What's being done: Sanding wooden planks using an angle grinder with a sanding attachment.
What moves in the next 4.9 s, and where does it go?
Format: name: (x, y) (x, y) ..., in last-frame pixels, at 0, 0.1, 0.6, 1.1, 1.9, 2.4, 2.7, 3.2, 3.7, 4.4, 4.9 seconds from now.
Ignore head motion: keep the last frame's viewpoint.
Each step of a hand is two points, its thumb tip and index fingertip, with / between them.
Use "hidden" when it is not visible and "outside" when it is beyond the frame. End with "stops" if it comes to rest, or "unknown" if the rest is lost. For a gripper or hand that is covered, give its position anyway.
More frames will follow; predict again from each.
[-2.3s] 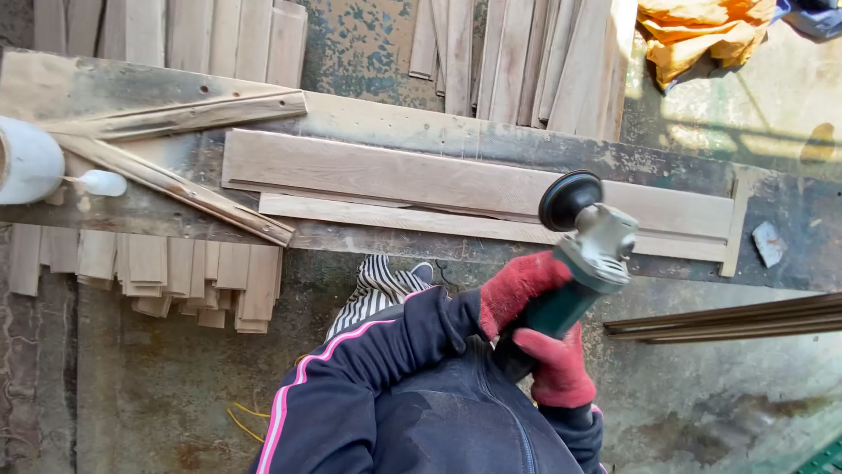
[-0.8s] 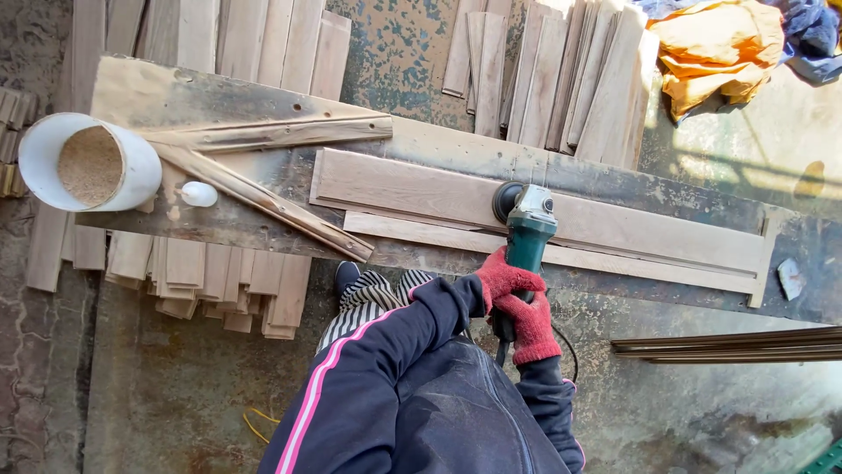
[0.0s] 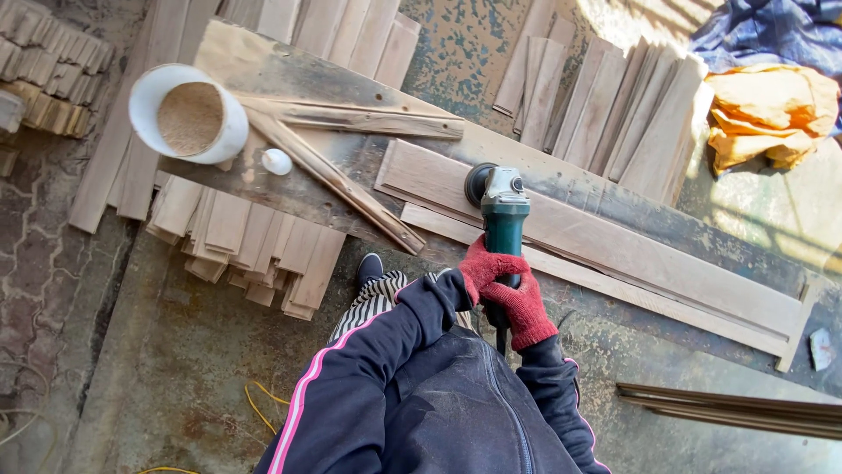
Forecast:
teal angle grinder with sanding disc: (503, 221) (486, 214) (424, 189) (485, 213) (565, 234) (475, 199) (430, 195) (480, 211) (447, 201) (537, 231) (447, 206)
left hand: (527, 262)/(507, 240) (511, 255)/(492, 233) (456, 223)/(439, 208) (510, 248)/(491, 231) (563, 245)/(560, 257) (501, 232)/(485, 217) (456, 222)/(442, 211) (498, 241)/(487, 228) (471, 227)/(459, 218) (551, 267)/(535, 250) (474, 231)/(461, 222)
right hand: (483, 282)/(500, 273) (465, 276)/(483, 264) (404, 250)/(421, 232) (469, 273)/(487, 258) (530, 293)/(548, 285) (461, 265)/(479, 255) (413, 267)/(435, 246) (457, 273)/(476, 267) (426, 269)/(448, 249) (503, 288)/(520, 280) (423, 279)/(445, 260)

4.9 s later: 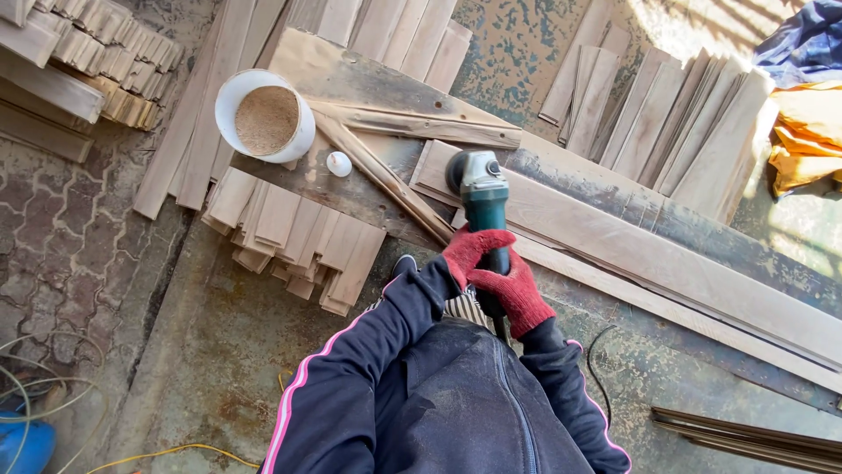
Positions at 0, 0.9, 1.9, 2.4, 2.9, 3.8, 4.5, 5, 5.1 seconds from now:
teal angle grinder with sanding disc: (484, 208) (635, 278) (515, 218) (447, 196) (561, 246) (546, 247) (534, 250) (599, 279) (589, 274)
left hand: (509, 235)/(495, 225) (638, 300)/(623, 293) (531, 241)/(518, 231) (473, 218)/(461, 209) (575, 276)/(562, 262) (556, 278)/(540, 263) (545, 279)/(531, 264) (604, 312)/(586, 294) (597, 307)/(578, 291)
right hand: (457, 279)/(479, 262) (590, 317)/(604, 315) (489, 277)/(508, 269) (427, 270)/(450, 252) (525, 296)/(541, 293) (506, 303)/(525, 296) (503, 307)/(519, 301) (554, 325)/(570, 322) (543, 322)/(560, 318)

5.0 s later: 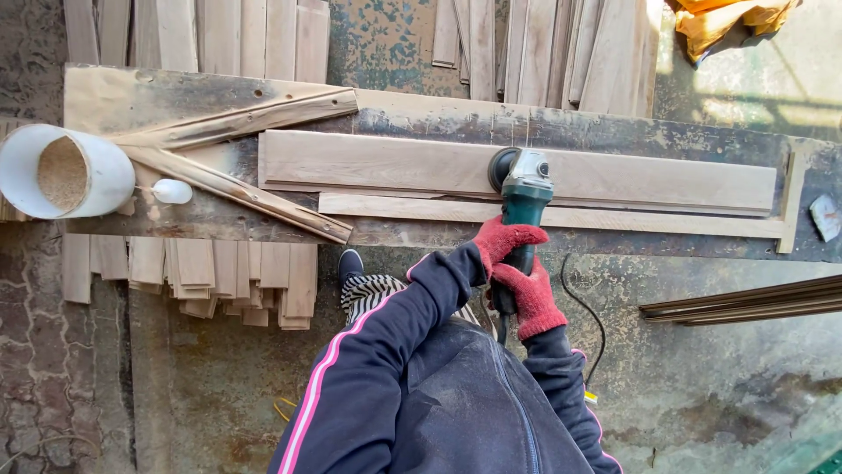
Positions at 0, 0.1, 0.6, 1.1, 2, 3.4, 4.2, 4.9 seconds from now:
teal angle grinder with sanding disc: (522, 207) (511, 205) (387, 201) (362, 203) (403, 208) (327, 197) (503, 213) (356, 194)
left hand: (540, 237)/(524, 225) (530, 235)/(514, 225) (393, 251)/(417, 213) (394, 220)/(388, 215) (434, 226)/(422, 220) (353, 202)/(362, 208) (520, 232)/(510, 225) (392, 212)/(385, 205)
right hand: (484, 269)/(504, 260) (473, 270)/(494, 259) (371, 271)/(393, 255) (348, 279)/(371, 259) (395, 280)/(414, 260) (311, 278)/(336, 252) (455, 275)/(472, 264) (342, 273)/(365, 250)

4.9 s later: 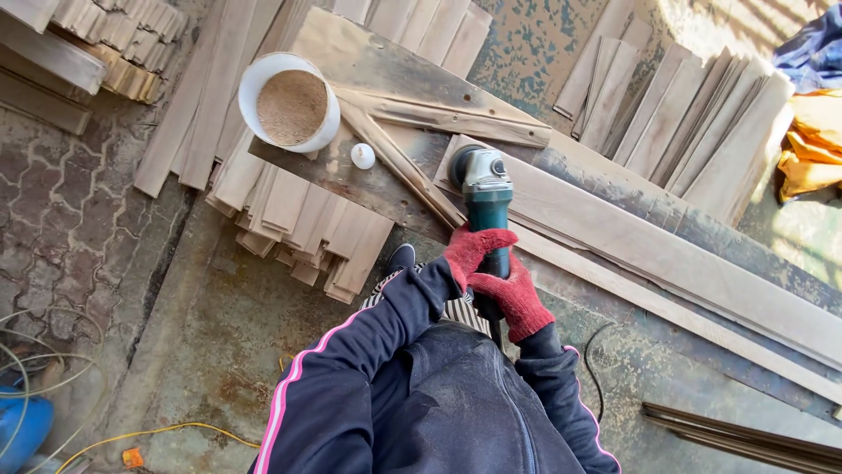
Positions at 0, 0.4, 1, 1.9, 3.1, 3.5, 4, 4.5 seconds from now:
teal angle grinder with sanding disc: (487, 207) (496, 205) (658, 272) (510, 195) (629, 272) (546, 228) (473, 202) (613, 271)
left hand: (506, 234)/(493, 224) (515, 230)/(499, 220) (664, 305)/(640, 286) (531, 219)/(512, 210) (635, 303)/(610, 285) (565, 257)/(545, 245) (497, 223)/(481, 217) (624, 303)/(601, 282)
right hand: (463, 280)/(483, 264) (483, 279)/(500, 267) (619, 322)/(629, 313) (498, 269)/(512, 255) (588, 323)/(601, 316) (523, 300)/(537, 288) (462, 285)/(479, 263) (573, 333)/(586, 324)

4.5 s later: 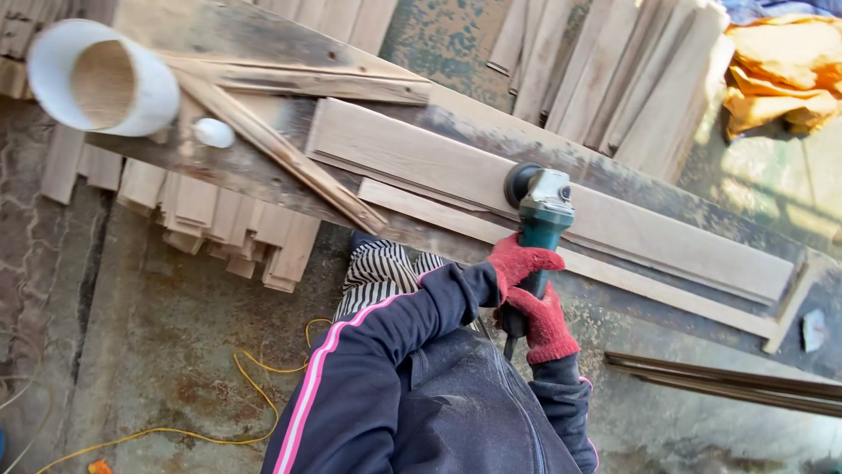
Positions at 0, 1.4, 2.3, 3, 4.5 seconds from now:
teal angle grinder with sanding disc: (541, 226) (391, 200) (588, 252) (526, 216) (559, 240)
left hand: (555, 259)/(537, 240) (418, 222)/(410, 214) (589, 282)/(570, 264) (540, 239)/(524, 228) (572, 260)/(557, 252)
right hand: (496, 294)/(513, 284) (374, 276)/(396, 256) (546, 310)/(558, 295) (512, 284)/(524, 266) (527, 303)/(539, 290)

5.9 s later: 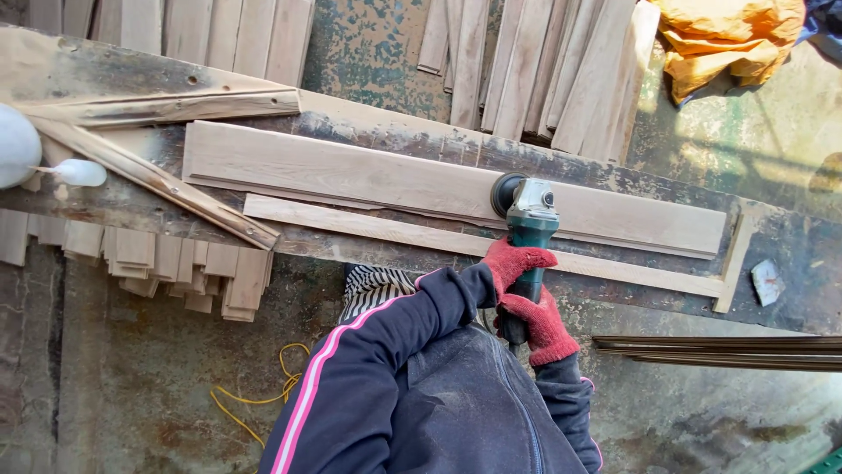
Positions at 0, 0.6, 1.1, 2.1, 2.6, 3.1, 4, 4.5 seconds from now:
teal angle grinder with sanding disc: (529, 233) (498, 230) (491, 230) (414, 220) (371, 205) (545, 230) (351, 196) (403, 202)
left hand: (550, 260)/(531, 243) (516, 251)/(503, 238) (512, 252)/(499, 244) (447, 234)/(437, 228) (406, 217)/(398, 217) (567, 257)/(548, 241) (387, 204)/(380, 204) (433, 218)/(420, 215)
right hand: (492, 303)/(507, 288) (467, 298)/(483, 281) (470, 305)/(483, 282) (400, 301)/(416, 273) (363, 285)/(381, 254) (502, 293)/(513, 283) (342, 280)/(363, 254) (399, 278)/(414, 254)

